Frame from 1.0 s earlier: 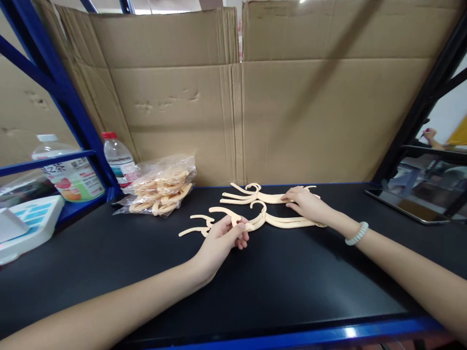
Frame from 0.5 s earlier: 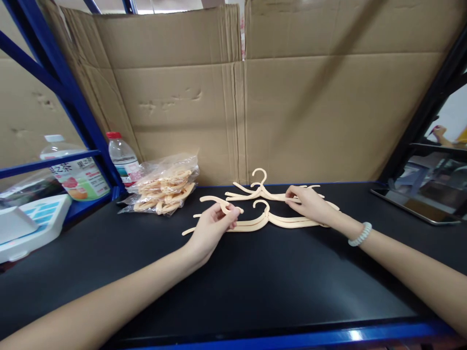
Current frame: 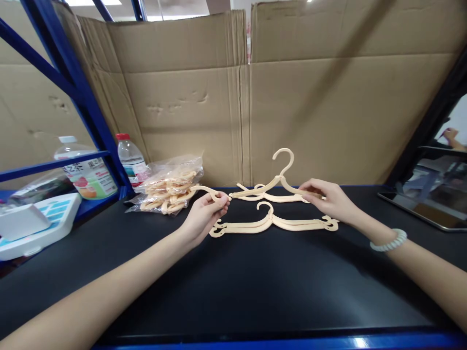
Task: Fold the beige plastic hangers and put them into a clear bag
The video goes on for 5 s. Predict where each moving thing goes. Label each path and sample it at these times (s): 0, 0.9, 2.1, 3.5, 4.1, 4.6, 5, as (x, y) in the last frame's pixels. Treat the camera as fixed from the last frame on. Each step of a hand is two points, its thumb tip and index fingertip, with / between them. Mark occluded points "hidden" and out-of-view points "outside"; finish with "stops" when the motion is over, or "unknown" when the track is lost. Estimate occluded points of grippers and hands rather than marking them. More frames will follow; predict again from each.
beige plastic folding hanger: (281, 180) (282, 189) (273, 181) (273, 220) (273, 217) stops
beige hanger end piece: (212, 193) (222, 201) (210, 204) (210, 232) (213, 226) stops
left hand: (231, 199)/(226, 201) (233, 209)/(229, 209) (231, 204)/(224, 206) (262, 265)/(259, 259) (261, 262)/(261, 252) (261, 262)/(261, 251) (260, 256)/(261, 250)
right hand: (303, 194)/(301, 194) (308, 196)/(305, 196) (304, 197)/(302, 197) (315, 229)/(303, 226) (308, 225)/(299, 221) (307, 222)/(299, 218) (313, 184)/(310, 186)

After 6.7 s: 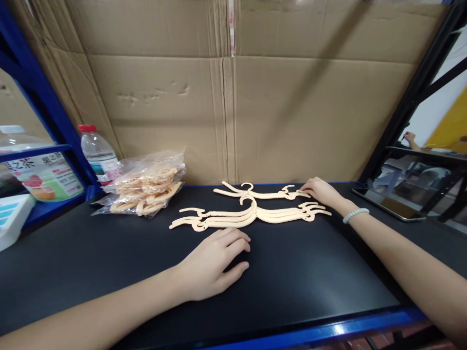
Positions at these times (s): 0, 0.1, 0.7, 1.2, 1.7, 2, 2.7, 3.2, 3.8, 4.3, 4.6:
beige plastic folding hanger: (251, 194) (251, 194) (251, 194) (251, 194) (251, 195) (252, 196) (253, 181) (261, 184) (260, 189) (253, 187) (253, 185)
beige hanger end piece: (301, 192) (302, 191) (277, 195) (228, 228) (219, 226) (219, 225) (181, 194) (188, 196) (192, 200) (186, 201) (186, 201)
left hand: (245, 263)/(252, 257) (245, 263)/(252, 256) (250, 251)/(253, 247) (235, 222)/(233, 227) (225, 219)/(220, 226) (231, 221)/(221, 224) (205, 196)/(201, 193) (208, 202)/(200, 204) (208, 207)/(202, 207) (204, 210)/(197, 206) (201, 205)/(200, 202)
right hand: (304, 189)/(299, 192) (306, 188)/(303, 193) (276, 199)/(274, 194) (246, 237)/(235, 231) (283, 196)/(277, 195) (276, 199)/(276, 201) (281, 194)/(279, 194) (283, 196)/(282, 195) (283, 196)/(282, 196) (282, 201)/(281, 200) (280, 205)/(283, 206)

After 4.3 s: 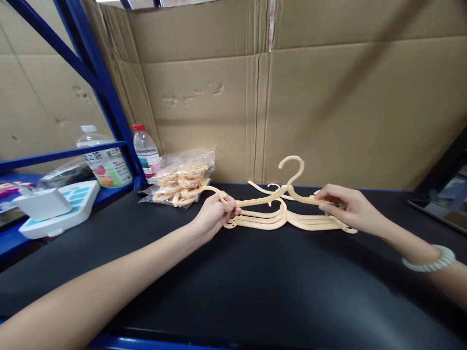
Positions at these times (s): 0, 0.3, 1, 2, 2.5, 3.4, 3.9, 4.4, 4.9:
beige plastic folding hanger: (287, 188) (287, 185) (285, 210) (291, 222) (290, 220) stops
beige hanger end piece: (220, 195) (220, 196) (221, 235) (226, 223) (228, 220) stops
left hand: (235, 206)/(230, 202) (232, 201)/(232, 198) (280, 288)/(299, 292) (276, 275)/(282, 259) (276, 272)/(281, 256) (271, 240)/(262, 255) outside/(324, 280) unknown
right hand: (320, 205)/(318, 204) (318, 209)/(320, 211) (325, 224)/(331, 226) (329, 230)/(325, 221) (327, 227)/(316, 216) (362, 283)/(337, 273) (370, 292)/(340, 277) (356, 281)/(339, 275) (329, 193)/(321, 193)

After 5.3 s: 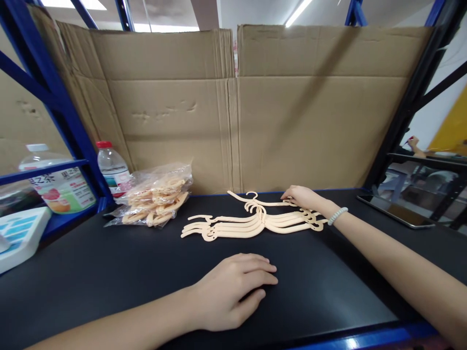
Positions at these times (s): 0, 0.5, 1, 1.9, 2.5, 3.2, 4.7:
beige plastic folding hanger: (255, 201) (255, 201) (255, 201) (261, 181) (273, 206) (270, 213) (265, 228)
beige hanger end piece: (290, 199) (284, 185) (238, 232) (211, 222) (194, 220) (196, 224) (193, 252)
left hand: (261, 296)/(281, 286) (261, 266)/(271, 255) (241, 227)/(239, 236) (235, 223)/(227, 225) (214, 222)/(209, 227) (218, 232)/(209, 234) (236, 278)/(247, 272)
right hand: (289, 199)/(281, 200) (285, 184)/(281, 185) (250, 225)/(252, 224) (283, 193)/(281, 191) (291, 214)/(288, 213) (292, 215)/(287, 215) (297, 238)/(296, 240)

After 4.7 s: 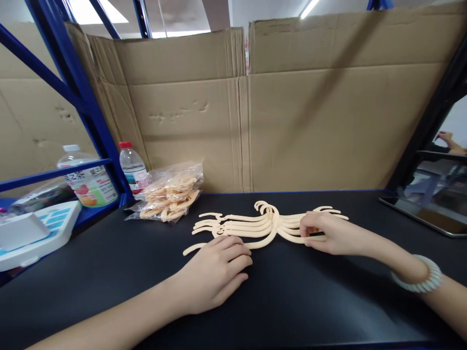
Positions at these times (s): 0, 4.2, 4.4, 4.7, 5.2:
beige plastic folding hanger: (276, 227) (270, 215) stops
beige hanger end piece: (204, 247) (209, 224) stops
left hand: (246, 276)/(257, 271) (243, 260)/(252, 249) (243, 260)/(252, 249) (244, 261)/(252, 249) (241, 255)/(248, 245)

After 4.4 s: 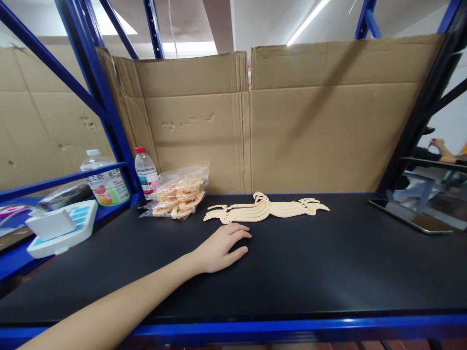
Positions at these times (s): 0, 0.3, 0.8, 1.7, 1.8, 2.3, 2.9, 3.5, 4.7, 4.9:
beige plastic folding hanger: (269, 213) (269, 213) (269, 213) (269, 210) (267, 205) (276, 189) (262, 206) (262, 204) (267, 253) (264, 255)
beige hanger end piece: (222, 217) (222, 217) (222, 217) (222, 217) (222, 217) (222, 207) (231, 220) (233, 215) (247, 218) (248, 217)
left hand: (246, 250)/(253, 241) (246, 249)/(253, 241) (244, 245)/(250, 237) (241, 232)/(247, 221) (243, 234)/(250, 224) (235, 218)/(230, 210) (236, 224)/(238, 219) (241, 218)/(240, 213) (252, 228)/(250, 224) (253, 229)/(251, 225)

